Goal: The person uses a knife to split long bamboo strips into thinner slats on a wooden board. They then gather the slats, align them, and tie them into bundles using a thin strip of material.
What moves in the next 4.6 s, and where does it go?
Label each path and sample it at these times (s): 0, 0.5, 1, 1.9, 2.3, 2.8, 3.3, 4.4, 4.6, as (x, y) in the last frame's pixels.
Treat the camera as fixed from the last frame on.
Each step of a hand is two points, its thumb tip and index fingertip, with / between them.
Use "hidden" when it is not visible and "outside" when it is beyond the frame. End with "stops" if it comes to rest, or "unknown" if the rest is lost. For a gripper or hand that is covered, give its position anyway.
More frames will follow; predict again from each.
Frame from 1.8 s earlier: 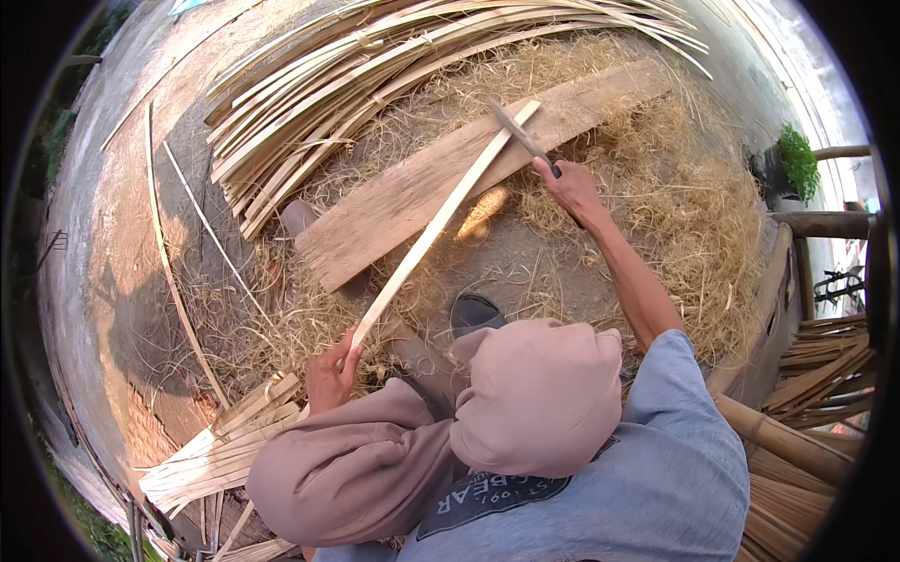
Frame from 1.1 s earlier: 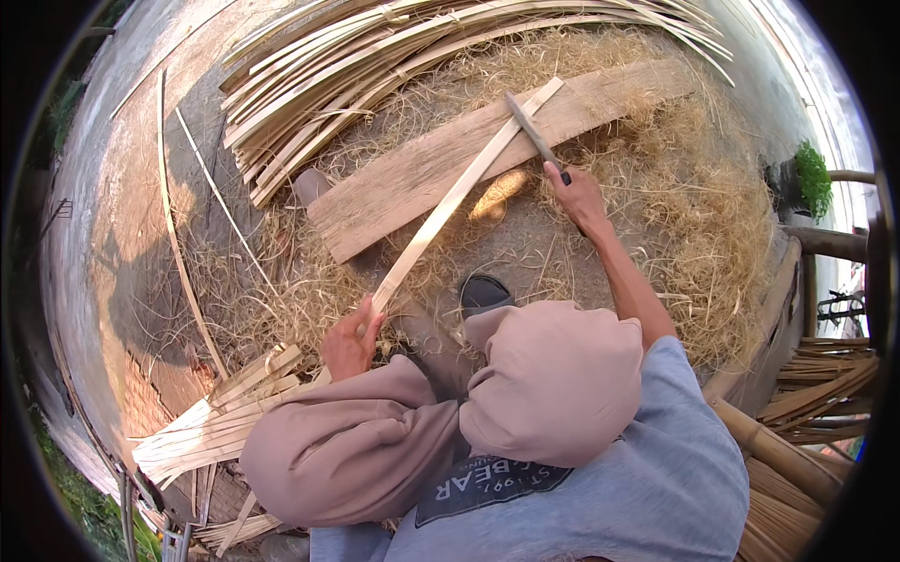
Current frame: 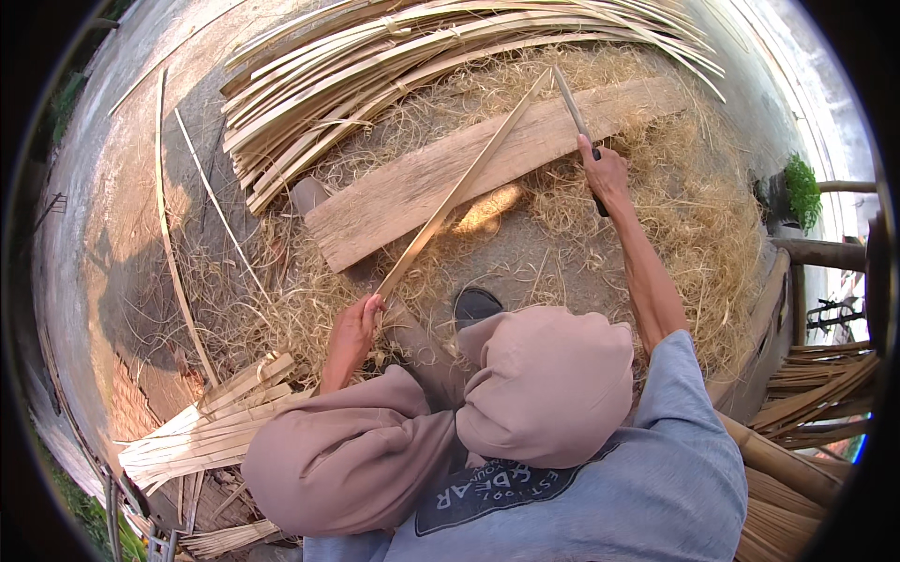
black-handled knife: (584, 133) (523, 171) (509, 193) (559, 143) (538, 170) (541, 160) (566, 157) (589, 150) (558, 160)
long flat bamboo strip: (397, 273) (396, 262) (379, 280) (377, 288) (372, 293) (375, 296) (376, 280) (372, 284) (384, 292)
left hand: (377, 290)/(381, 303) (378, 275)/(375, 315) (357, 294)/(353, 334) (344, 313)/(339, 353) (336, 323)/(332, 359) (387, 289)/(376, 264) (394, 267)/(387, 260) (387, 269)/(386, 263) (404, 286)/(393, 299)
right hand: (574, 135)/(590, 168) (519, 182)/(537, 205) (518, 206)/(536, 227) (555, 147)/(562, 179) (541, 184)/(562, 205) (537, 168)/(548, 200) (563, 173)/(572, 201) (586, 160)/(587, 191) (559, 170)/(571, 204)

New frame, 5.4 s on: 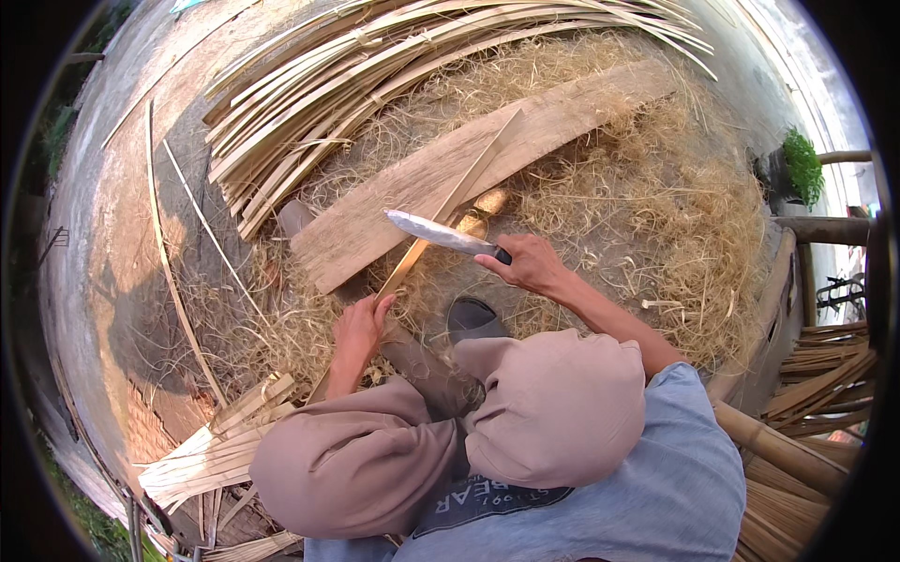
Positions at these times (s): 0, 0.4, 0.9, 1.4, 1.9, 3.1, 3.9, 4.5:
black-handled knife: (467, 243) (486, 208) (557, 143) (600, 139) (607, 145) (416, 294) (534, 156) (476, 222)
long flat bamboo strip: (371, 311) (373, 297) (376, 300) (383, 307) (379, 312) (376, 285) (377, 292) (393, 286)
left hand: (390, 295)/(379, 306) (390, 292)/(378, 319) (391, 299)/(380, 318) (393, 306)/(379, 312) (380, 310)/(371, 315) (371, 304)/(363, 314) (339, 354)/(335, 360) (383, 303)/(383, 282)
right hand: (488, 238)/(520, 247) (492, 225)/(522, 240) (550, 159)/(564, 187) (594, 146)/(604, 181) (592, 151)/(601, 187) (437, 291)/(469, 289) (534, 167)/(554, 193) (484, 242)/(511, 253)

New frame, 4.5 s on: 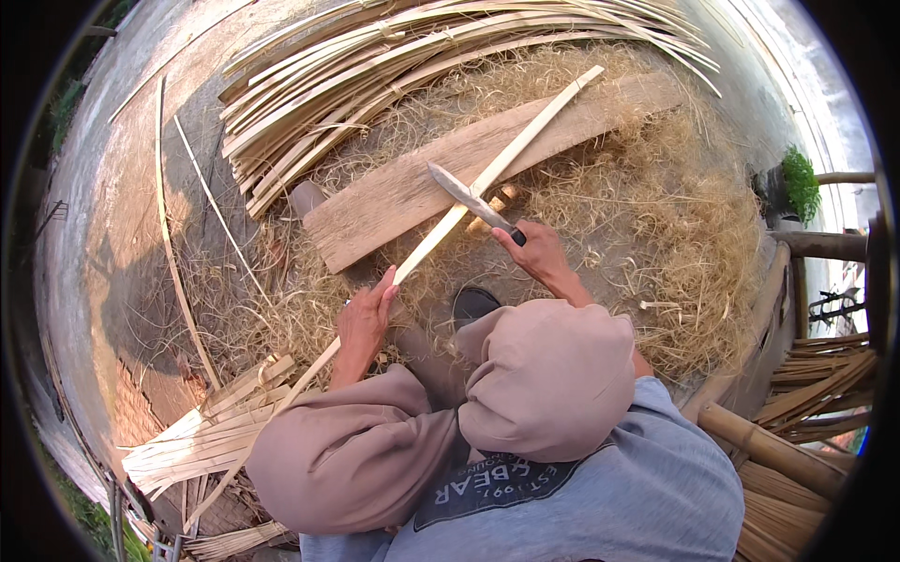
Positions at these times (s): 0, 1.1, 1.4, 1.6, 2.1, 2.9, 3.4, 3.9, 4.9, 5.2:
black-handled knife: (488, 214) (577, 163) (547, 163) (538, 153) (534, 158) (550, 156) (557, 162) stops
long flat bamboo strip: (402, 273) (389, 277) (373, 280) (378, 277) (382, 275) (353, 292) (257, 349) (249, 353) (264, 371) (267, 370)
left hand: (392, 288)/(392, 269) (351, 322)/(354, 305) (329, 328)/(335, 327) (337, 323)/(346, 338) (346, 308)/(352, 334) (277, 363)/(283, 394) (197, 405)/(209, 424) (247, 418)/(256, 394) (257, 378)/(277, 377) (255, 405)/(267, 395)
right hand: (494, 234)/(518, 247) (578, 176)/(593, 205) (547, 175)/(560, 203) (538, 163)/(553, 195) (536, 169)/(556, 199) (549, 167)/(569, 185) (444, 189)/(436, 148) (374, 274)/(407, 247) (397, 292)/(430, 264) (400, 291)/(432, 264)

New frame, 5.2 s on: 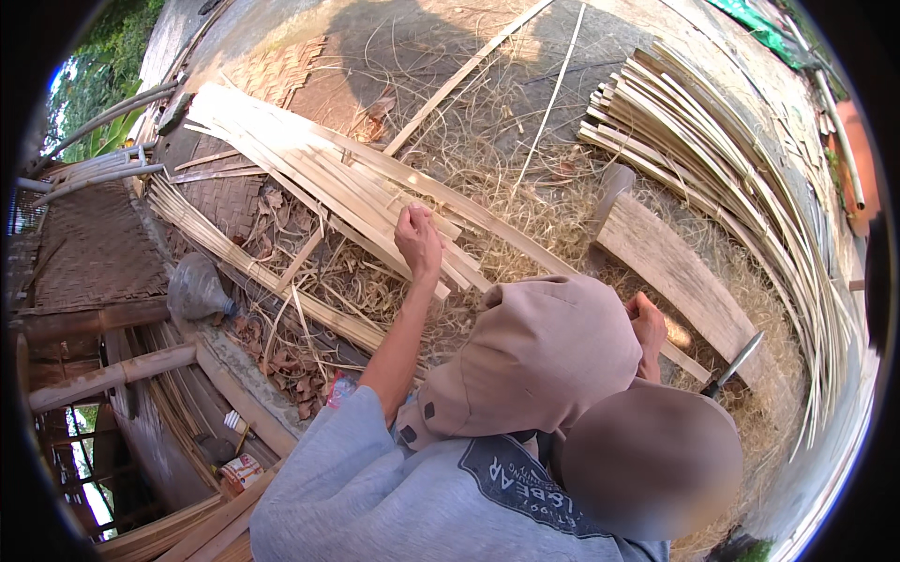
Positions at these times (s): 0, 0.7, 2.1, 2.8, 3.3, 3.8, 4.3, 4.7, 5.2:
bundle of pale bamboo slats: (336, 180) (336, 180) (336, 180) (336, 180) (347, 169) (366, 150) (467, 90) (529, 117) (599, 69)
thin brownish tying strip: (347, 149) (347, 149) (328, 207) (322, 207) (317, 205) (332, 186) (352, 171) stops
left hand: (414, 204)/(424, 211) (416, 185)/(420, 201) (310, 217)/(303, 214) (328, 219)/(313, 220) (313, 211)/(315, 218) (328, 208)/(324, 217) (294, 177)/(316, 183) (314, 66)/(364, 46) (545, 12)/(553, 25)
right hand: (605, 303)/(633, 317) (606, 306)/(631, 321) (630, 290)/(614, 298) (681, 215)/(689, 235) (354, 202)/(394, 180) (422, 195)/(435, 172) (726, 207)/(707, 124) (758, 294)/(762, 237) (844, 265)/(869, 249)

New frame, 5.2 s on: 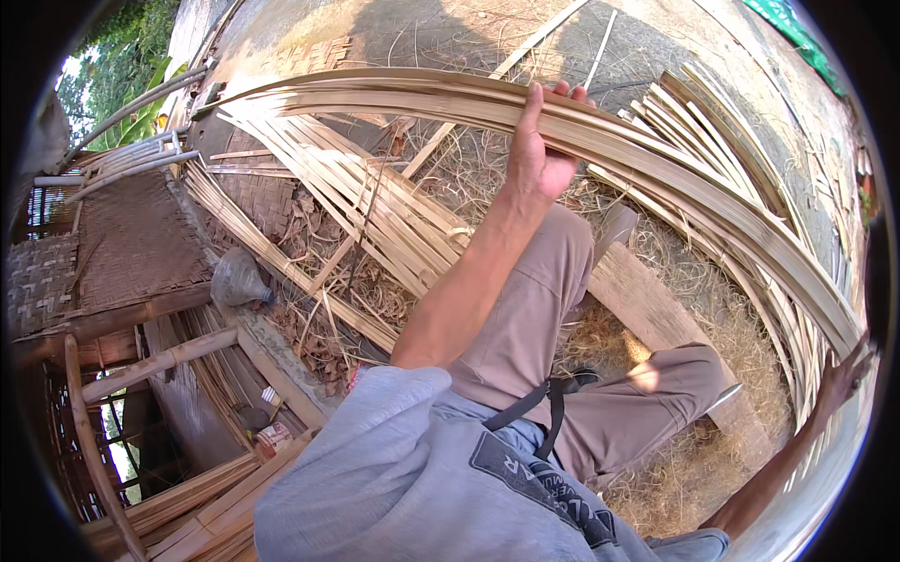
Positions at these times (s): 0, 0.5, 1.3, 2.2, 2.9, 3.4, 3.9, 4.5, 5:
bundle of pale bamboo slats: (591, 136) (616, 238) (657, 310) (629, 261) (604, 269) (593, 274) (596, 276) (603, 277) (571, 287)
left hand: (531, 84)/(543, 89) (753, 293)/(760, 298) (484, 275)/(499, 213) (532, 264)/(505, 255) (534, 269)/(500, 255) (533, 262)/(510, 257) (540, 258)/(541, 246) (553, 274)/(552, 269) (267, 247)/(264, 255)
right hand: (838, 341)/(866, 337) (647, 264)/(650, 228) (792, 360)/(784, 351) (661, 274)/(665, 270) (593, 312)/(590, 307) (644, 286)/(648, 284) (557, 344)/(558, 340) (616, 286)/(619, 276) (589, 248)/(604, 255)

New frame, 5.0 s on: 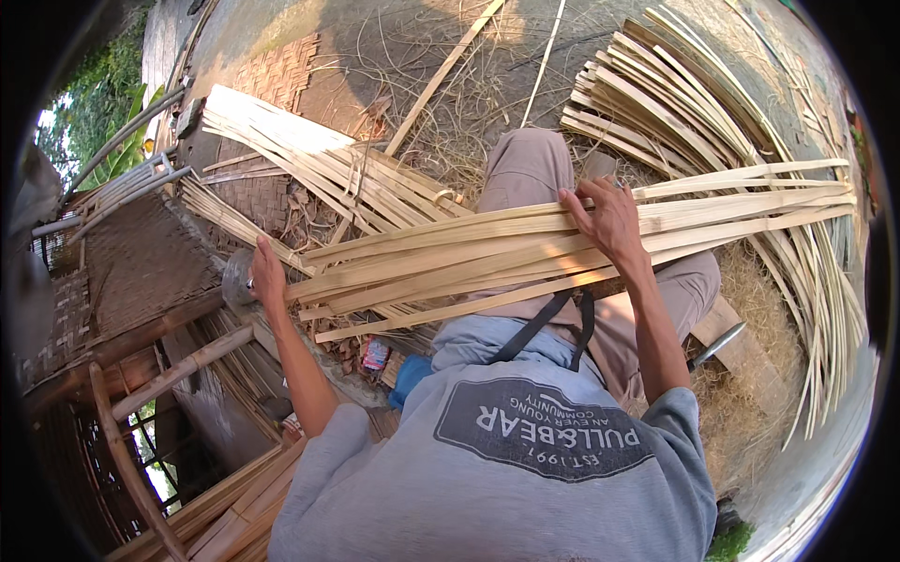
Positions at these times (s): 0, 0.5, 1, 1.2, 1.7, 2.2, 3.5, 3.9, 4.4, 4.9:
left hand: (269, 236)/(268, 244) (326, 232)/(355, 231) (365, 256)/(360, 266) (395, 258)/(384, 272) (379, 247)/(378, 250) (452, 279)/(460, 285) (450, 265)/(462, 266) (423, 235)/(422, 224) (459, 275)/(457, 217) (445, 272)/(446, 250)
right hand: (564, 196)/(582, 202) (586, 208)/(604, 217) (526, 227)/(531, 211) (491, 243)/(489, 229) (491, 244)/(485, 233) (492, 268)/(484, 250) (522, 222)/(511, 210) (511, 275)/(505, 260) (766, 251)/(770, 245) (541, 266)/(526, 269)

